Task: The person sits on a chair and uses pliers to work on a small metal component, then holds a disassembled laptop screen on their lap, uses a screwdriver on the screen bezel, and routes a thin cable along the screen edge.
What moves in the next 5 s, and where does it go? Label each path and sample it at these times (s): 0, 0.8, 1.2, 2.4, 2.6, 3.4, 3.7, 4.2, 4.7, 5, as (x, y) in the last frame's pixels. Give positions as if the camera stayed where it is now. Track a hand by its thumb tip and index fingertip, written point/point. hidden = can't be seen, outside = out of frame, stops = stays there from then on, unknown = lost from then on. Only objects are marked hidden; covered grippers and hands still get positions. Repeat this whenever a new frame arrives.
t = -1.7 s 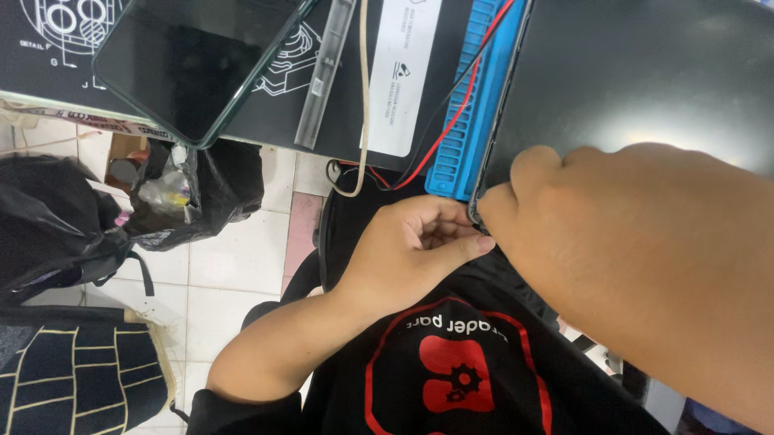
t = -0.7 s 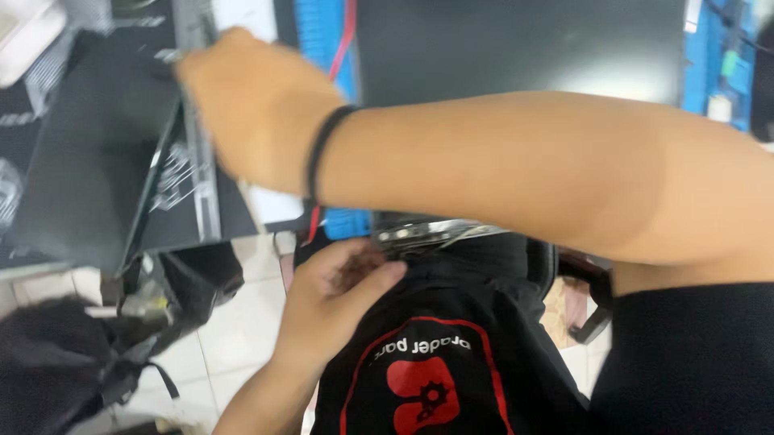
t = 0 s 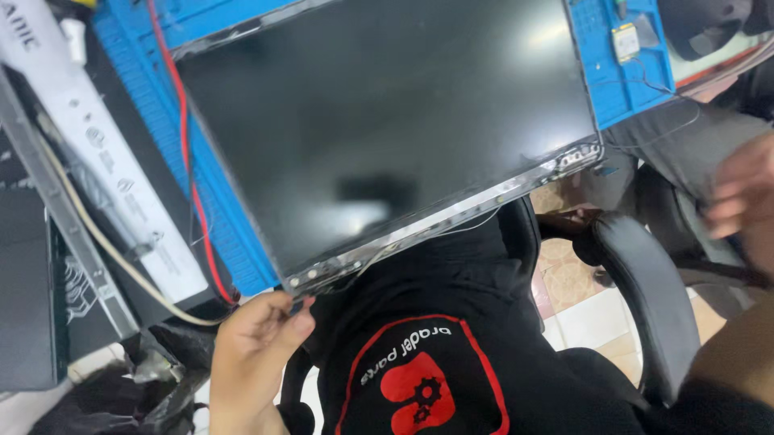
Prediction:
left hand: (304, 324)/(299, 304) (335, 377)/(326, 339) (575, 186)/(613, 103) (550, 181)/(568, 104) (554, 178)/(569, 102) (557, 182)/(553, 136) (580, 162)/(642, 68) (356, 407)/(342, 335) (334, 364)/(300, 334) (351, 335)/(326, 301)
right hand: (671, 150)/(641, 164) (603, 170)/(568, 184) (598, 177)/(569, 187) (593, 211)/(562, 175) (587, 214)/(598, 165) (585, 203)/(585, 192) (704, 157)/(716, 151) (555, 8)/outside (492, 128)/(452, 90) (407, 251)/(326, 241)

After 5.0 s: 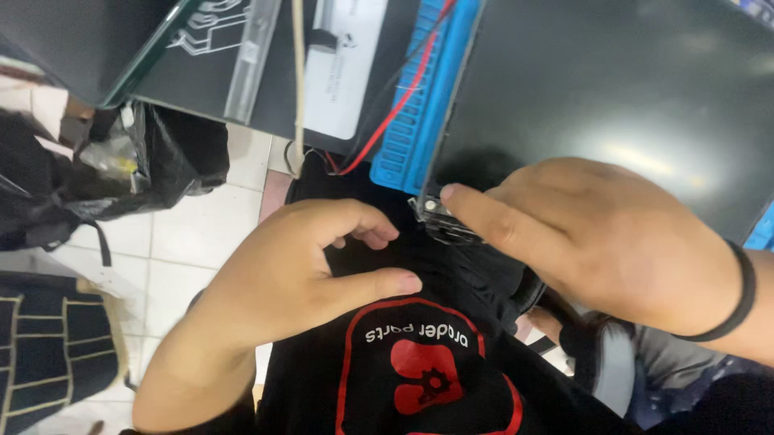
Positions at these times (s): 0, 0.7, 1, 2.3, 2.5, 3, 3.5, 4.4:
left hand: (407, 290)/(391, 238) (413, 283)/(396, 230) (417, 279)/(400, 228) (456, 258)/(459, 244) (457, 249)/(463, 235) (460, 248)/(460, 239) (461, 249)/(453, 250) (457, 255)/(460, 240)
right hand: (515, 254)/(458, 189) (518, 220)/(485, 192) (542, 248)/(486, 214) (493, 218)/(499, 202) (490, 218)/(503, 203) (501, 234)/(478, 214) (509, 239)/(493, 216) (479, 225)/(501, 204)

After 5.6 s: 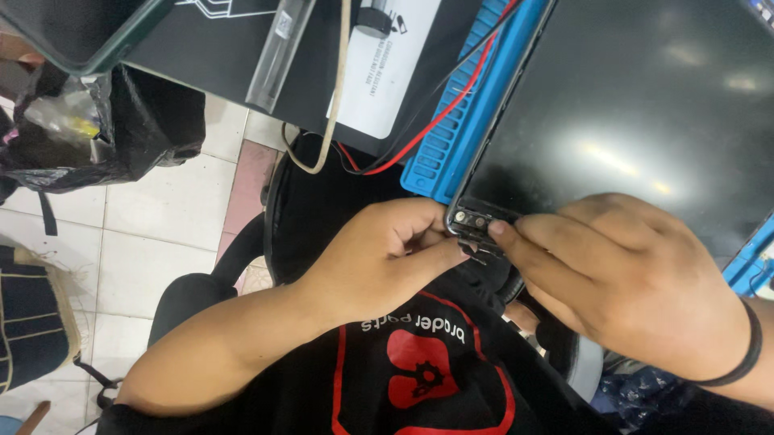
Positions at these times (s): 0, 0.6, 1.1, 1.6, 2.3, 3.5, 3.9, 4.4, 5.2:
laptop screen assembly: (659, 121) (659, 121) (659, 121) (659, 121) (659, 121) (659, 121) (659, 121) (659, 121) (622, 149)
left hand: (466, 255)/(471, 248) (467, 268)/(467, 253) (467, 269)/(464, 257) (455, 275)/(446, 256) (448, 277)/(433, 265) (168, 257)/(199, 228) (171, 225)/(172, 196) (270, 240)/(286, 207) (304, 241)/(311, 211)
right hand: (528, 268)/(503, 233) (500, 232)/(532, 213) (513, 235)/(516, 224) (535, 255)/(523, 221) (487, 246)/(490, 227) (684, 333)/(695, 325) (720, 312)/(737, 296) (675, 308)/(729, 286) (653, 327)/(660, 303)

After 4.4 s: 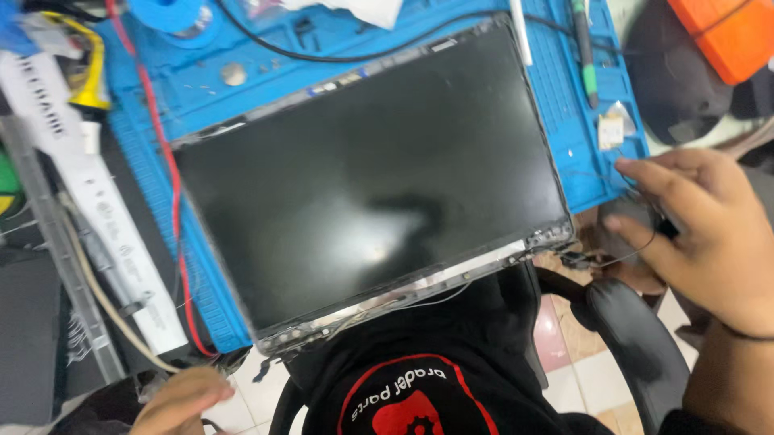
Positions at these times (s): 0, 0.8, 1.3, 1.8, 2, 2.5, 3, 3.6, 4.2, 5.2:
laptop screen assembly: (375, 193) (363, 199) (363, 203) (361, 206) (359, 207) (367, 201) (365, 200) (364, 202) (361, 204) (361, 207)
left hand: (234, 414)/(218, 391) (261, 398)/(253, 374) (249, 410)/(252, 387) (233, 414)/(239, 389) (231, 410)/(237, 387) (224, 420)/(231, 396) (223, 420)/(232, 397) (223, 424)/(231, 398) (224, 419)/(229, 400) (231, 415)/(235, 386)
right hand: (625, 227)/(638, 176) (597, 270)/(596, 237) (597, 271)/(579, 251) (588, 281)/(575, 228) (587, 282)/(579, 227) (597, 280)/(572, 247) (547, 283)/(545, 262) (538, 273)/(539, 260) (539, 264)/(538, 256) (522, 266)/(530, 255)

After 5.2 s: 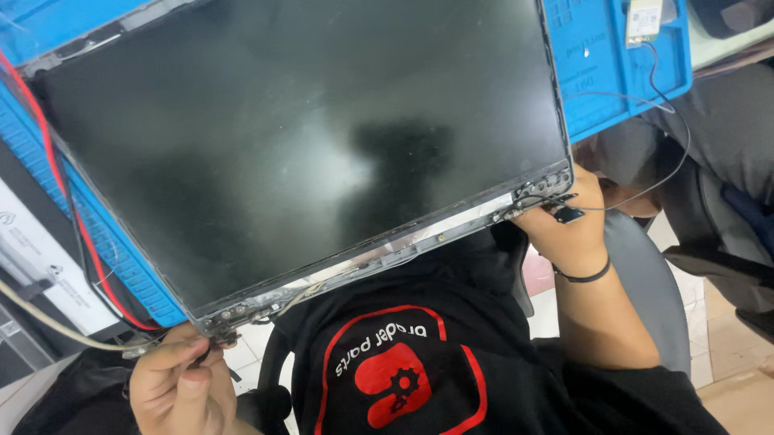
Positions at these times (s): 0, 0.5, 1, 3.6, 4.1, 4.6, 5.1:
laptop screen assembly: (314, 145) (326, 117) stops
left hand: (196, 375)/(198, 347) (214, 373)/(195, 335) (201, 421)/(189, 389) unknown
right hand: (504, 203)/(513, 190) (663, 155)/(695, 123) (724, 77)/(699, 85) unknown

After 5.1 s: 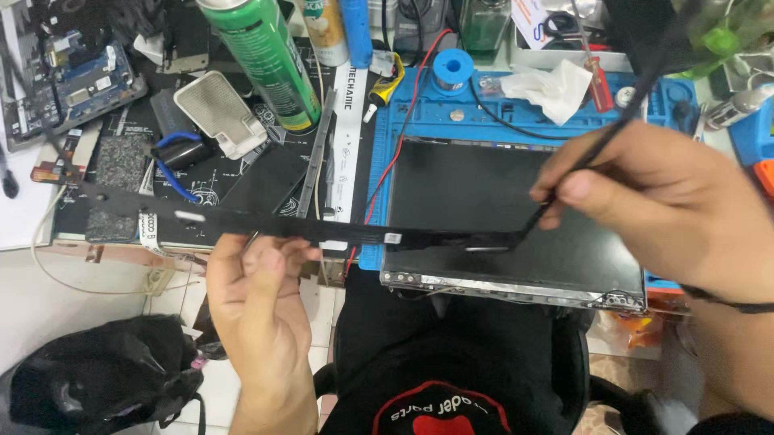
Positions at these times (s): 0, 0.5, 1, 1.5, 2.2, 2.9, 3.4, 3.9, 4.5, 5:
black plastic screen bezel: (387, 236) (606, 212) (675, 87) (473, 202) (506, 268) (505, 283) (507, 289) (511, 287) (500, 289) (473, 298)
left hand: (275, 257)/(254, 228) (564, 278)/(585, 173) outside (502, 210)/(502, 168) (362, 240)/(362, 229) (385, 259)/(368, 232) (381, 256)/(364, 236) (384, 246)/(370, 228) (377, 241)/(369, 223) (340, 244)/(336, 228)
right hand: (582, 190)/(563, 185) outside/(771, 96) outside (692, 183)/(693, 169) (677, 225)/(684, 208) (667, 247)/(676, 229) (665, 252)/(680, 230) (670, 250)/(687, 240) outside (705, 275)/(736, 254)

